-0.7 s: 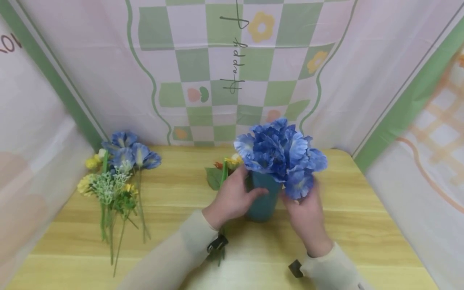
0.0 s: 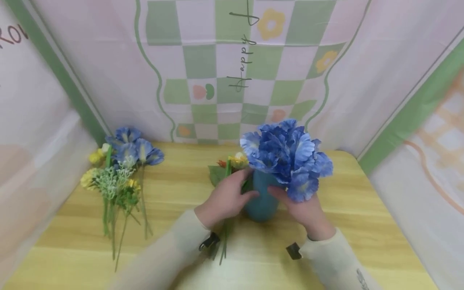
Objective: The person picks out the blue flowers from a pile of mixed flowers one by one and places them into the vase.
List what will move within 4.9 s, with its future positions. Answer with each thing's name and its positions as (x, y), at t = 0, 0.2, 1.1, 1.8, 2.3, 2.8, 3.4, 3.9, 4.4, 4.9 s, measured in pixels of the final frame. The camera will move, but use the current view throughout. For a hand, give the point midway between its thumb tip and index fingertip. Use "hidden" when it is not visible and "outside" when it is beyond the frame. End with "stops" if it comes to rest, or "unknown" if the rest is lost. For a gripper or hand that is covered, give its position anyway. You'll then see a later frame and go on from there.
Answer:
pale green baby's breath sprig: (113, 190) (113, 190) (115, 192) (91, 175) (163, 170) (226, 176) (220, 185) (208, 193) (207, 188) (202, 181)
left hand: (265, 180) (245, 190) (123, 217) (111, 200) (177, 198) (233, 204) (236, 211) (230, 210) (224, 205) (216, 189)

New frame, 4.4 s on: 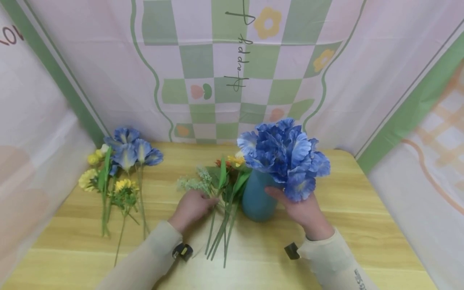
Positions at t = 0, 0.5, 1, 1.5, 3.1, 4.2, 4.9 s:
pale green baby's breath sprig: (204, 188) (201, 181) (211, 164) (224, 183) (212, 189) stops
yellow and white tulip bunch: (105, 180) (105, 180) (105, 180) (105, 180) (104, 178) (146, 146) (211, 172)
left hand: (222, 205) (214, 189) (219, 181) (234, 197) (111, 208) (163, 184) (220, 202)

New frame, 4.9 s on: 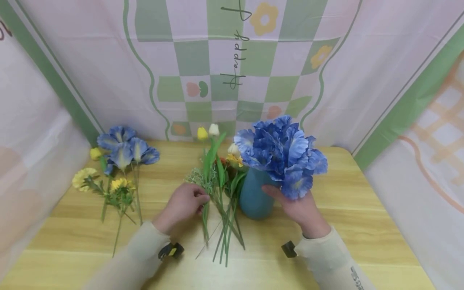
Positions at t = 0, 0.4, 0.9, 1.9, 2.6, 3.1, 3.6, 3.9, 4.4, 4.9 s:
yellow and white tulip bunch: (208, 171) (221, 184) stops
yellow sunflower: (121, 196) (121, 196) (121, 196) (121, 195) (103, 178) (115, 155) (198, 165) (220, 166) (229, 182) (227, 181)
left hand: (218, 201) (231, 215) (214, 210) (129, 226) (114, 209) (137, 187) (207, 196) (230, 198) (236, 212) (197, 199)

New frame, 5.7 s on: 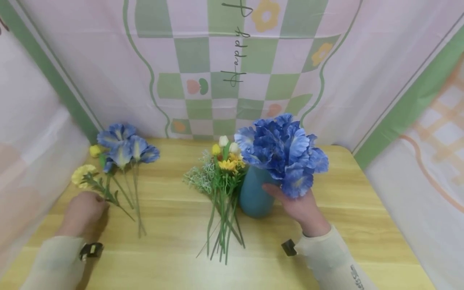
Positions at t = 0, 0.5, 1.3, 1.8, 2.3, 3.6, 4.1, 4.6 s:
white tulip: (107, 185) (93, 153) (163, 134) (213, 176) (209, 180) stops
blue iris flower: (120, 153) (120, 153) (120, 153) (120, 153) (120, 153) hidden (128, 117) (189, 123)
left hand: (113, 207) (111, 191) (172, 192) (214, 230) (208, 233) unknown
right hand: (280, 168) (280, 169) (280, 168) (280, 169) (279, 169) (279, 169) (279, 169) (272, 220)

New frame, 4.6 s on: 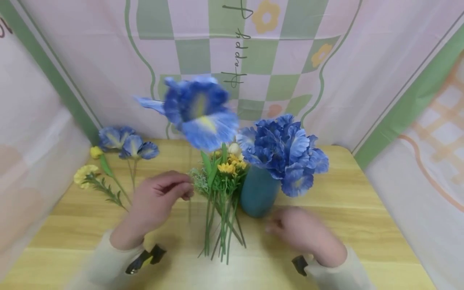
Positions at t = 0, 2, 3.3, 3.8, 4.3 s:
blue iris flower: (196, 119) (371, 166) hidden (291, 162) (294, 166)
left hand: (202, 185) (275, 174) stops
right hand: (274, 220) (340, 154) unknown

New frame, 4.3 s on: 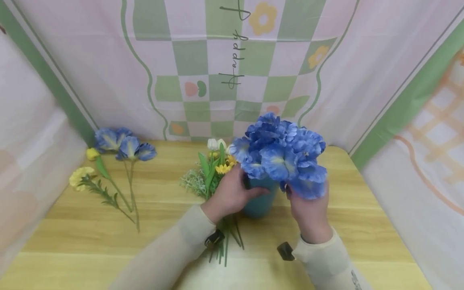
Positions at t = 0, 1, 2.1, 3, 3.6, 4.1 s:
blue iris flower: (112, 141) (113, 141) hidden (210, 49) (417, 164) (457, 170)
left hand: (273, 175) (154, 183) unknown
right hand: (301, 173) (316, 183) (314, 187) (267, 237) (314, 200) (362, 184)

